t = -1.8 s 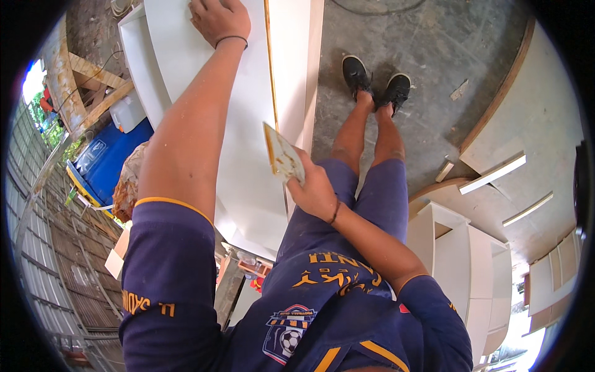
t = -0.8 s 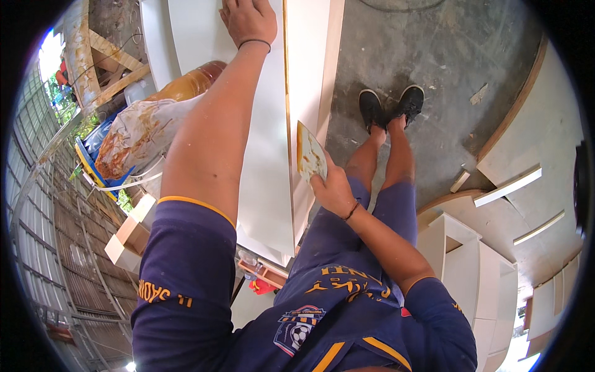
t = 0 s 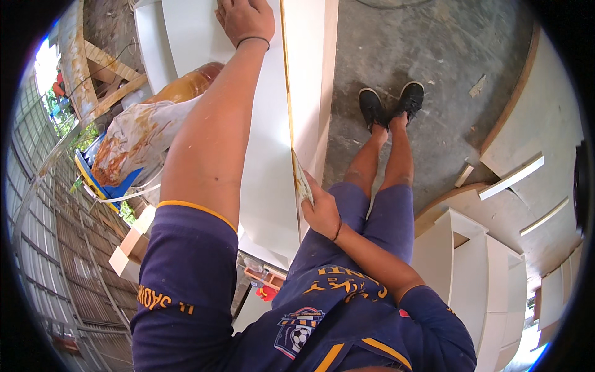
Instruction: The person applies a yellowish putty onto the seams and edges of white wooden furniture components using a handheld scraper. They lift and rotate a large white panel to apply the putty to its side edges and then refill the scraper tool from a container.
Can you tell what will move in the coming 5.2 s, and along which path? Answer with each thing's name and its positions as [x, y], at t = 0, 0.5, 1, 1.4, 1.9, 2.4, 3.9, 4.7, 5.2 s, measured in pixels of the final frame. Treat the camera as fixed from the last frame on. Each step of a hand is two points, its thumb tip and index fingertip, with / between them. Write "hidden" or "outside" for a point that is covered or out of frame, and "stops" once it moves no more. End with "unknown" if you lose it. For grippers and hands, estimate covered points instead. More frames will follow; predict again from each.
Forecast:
white putty-stained scraper: [301, 180] [367, 137] [383, 117] [373, 30] [302, 17] [302, 19] [310, 55] [311, 89] [309, 109]
left hand: outside outside outside [246, 2]/outside [245, 4]/outside [245, 5]/outside [243, 1]/outside outside outside
right hand: [307, 198]/[305, 169] [368, 169]/[376, 143] [406, 125]/[401, 115] [390, 37]/[384, 26] [306, 8]/[302, 5] [306, 14]/[315, 12] [315, 52]/[336, 45] [315, 89]/[335, 76] [313, 108]/[332, 95]

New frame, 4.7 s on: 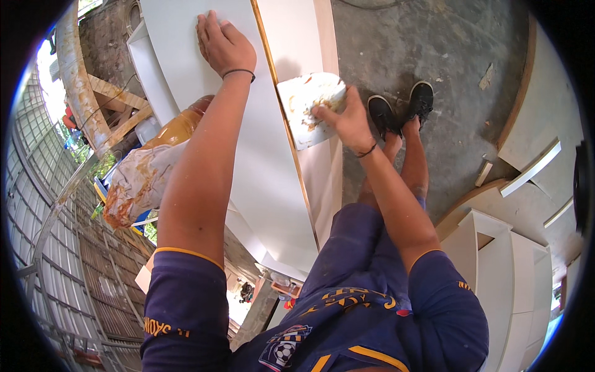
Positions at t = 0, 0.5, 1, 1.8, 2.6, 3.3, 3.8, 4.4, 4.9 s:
white putty-stained scraper: [311, 109] [313, 129] [322, 136] [322, 175] [330, 181] [328, 192] [331, 197] [353, 195] [377, 206]
left hand: [224, 23]/[215, 11] [224, 21]/[214, 10] [221, 18]/[209, 8] [258, 101]/[255, 74] [255, 174]/[240, 163] [256, 170]/[241, 159] [255, 168]/[240, 156] unknown
right hand: [315, 108]/[335, 91] [316, 128]/[335, 110] [321, 139]/[339, 125] [322, 176]/[337, 160] [329, 183]/[343, 169] [327, 193]/[339, 180] [330, 201]/[343, 188] [364, 198]/[368, 187] [383, 214]/[380, 205]

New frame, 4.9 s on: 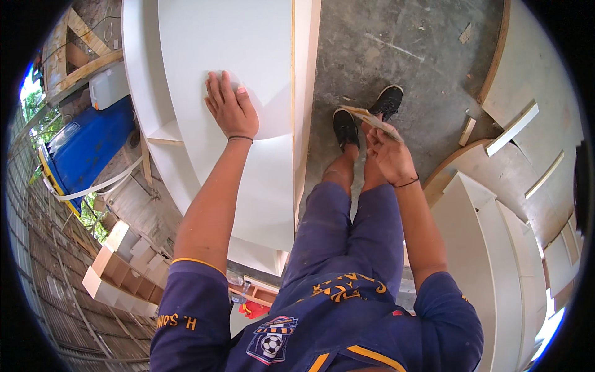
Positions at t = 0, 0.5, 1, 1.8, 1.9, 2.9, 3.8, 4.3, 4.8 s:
white putty-stained scraper: [372, 123] [332, 117] [303, 124] [316, 49] [313, 45] [355, 35] [292, 156] [306, 183] [306, 170]
left hand: [240, 89]/[224, 73] [238, 91]/[222, 75] [236, 96]/[219, 79] [234, 98]/[217, 82] [234, 98]/[217, 82] [240, 89]/[223, 73] [247, 137]/[230, 119] [243, 135]/[229, 118] [240, 136]/[226, 119]
right hand: [382, 131]/[375, 123] [341, 128]/[341, 107] [312, 146]/[310, 113] [330, 59]/[328, 37] [327, 57]/[326, 36] [362, 41]/[359, 23] [290, 186]/[301, 151] [314, 203]/[317, 170] [316, 183]/[313, 160]

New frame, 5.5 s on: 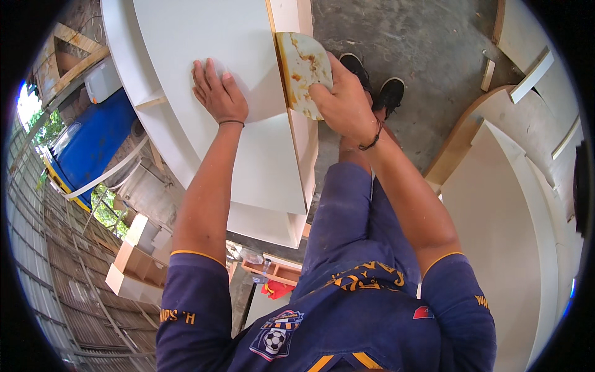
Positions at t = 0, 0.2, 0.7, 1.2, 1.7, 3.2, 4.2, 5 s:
white putty-stained scraper: [303, 74] [302, 74] [318, 138] [321, 148] [324, 171] [304, 207] [315, 193] [335, 174]
right hand: [317, 85]/[311, 57] [322, 89]/[313, 58] [325, 150]/[324, 129] [327, 160]/[327, 138] [330, 182]/[328, 165] [315, 218]/[309, 199] [325, 203]/[327, 184] [342, 182]/[348, 163]

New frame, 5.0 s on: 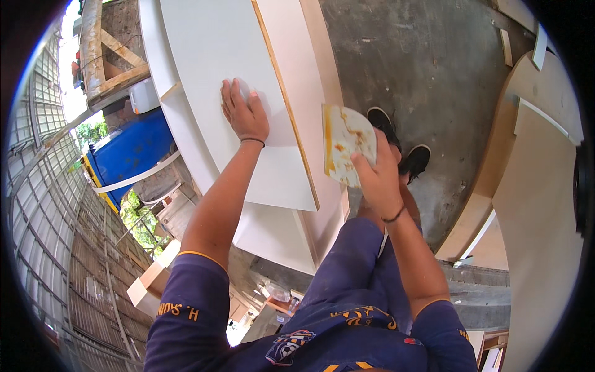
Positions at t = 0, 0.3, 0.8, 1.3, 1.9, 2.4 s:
white putty-stained scraper: [348, 145] [307, 115] [309, 128] [327, 196] [310, 188] [335, 204]
right hand: [357, 155]/[362, 130] [324, 118]/[321, 90] [328, 139]/[329, 107] [335, 216]/[335, 188] [307, 225]/[305, 194] [342, 227]/[341, 198]

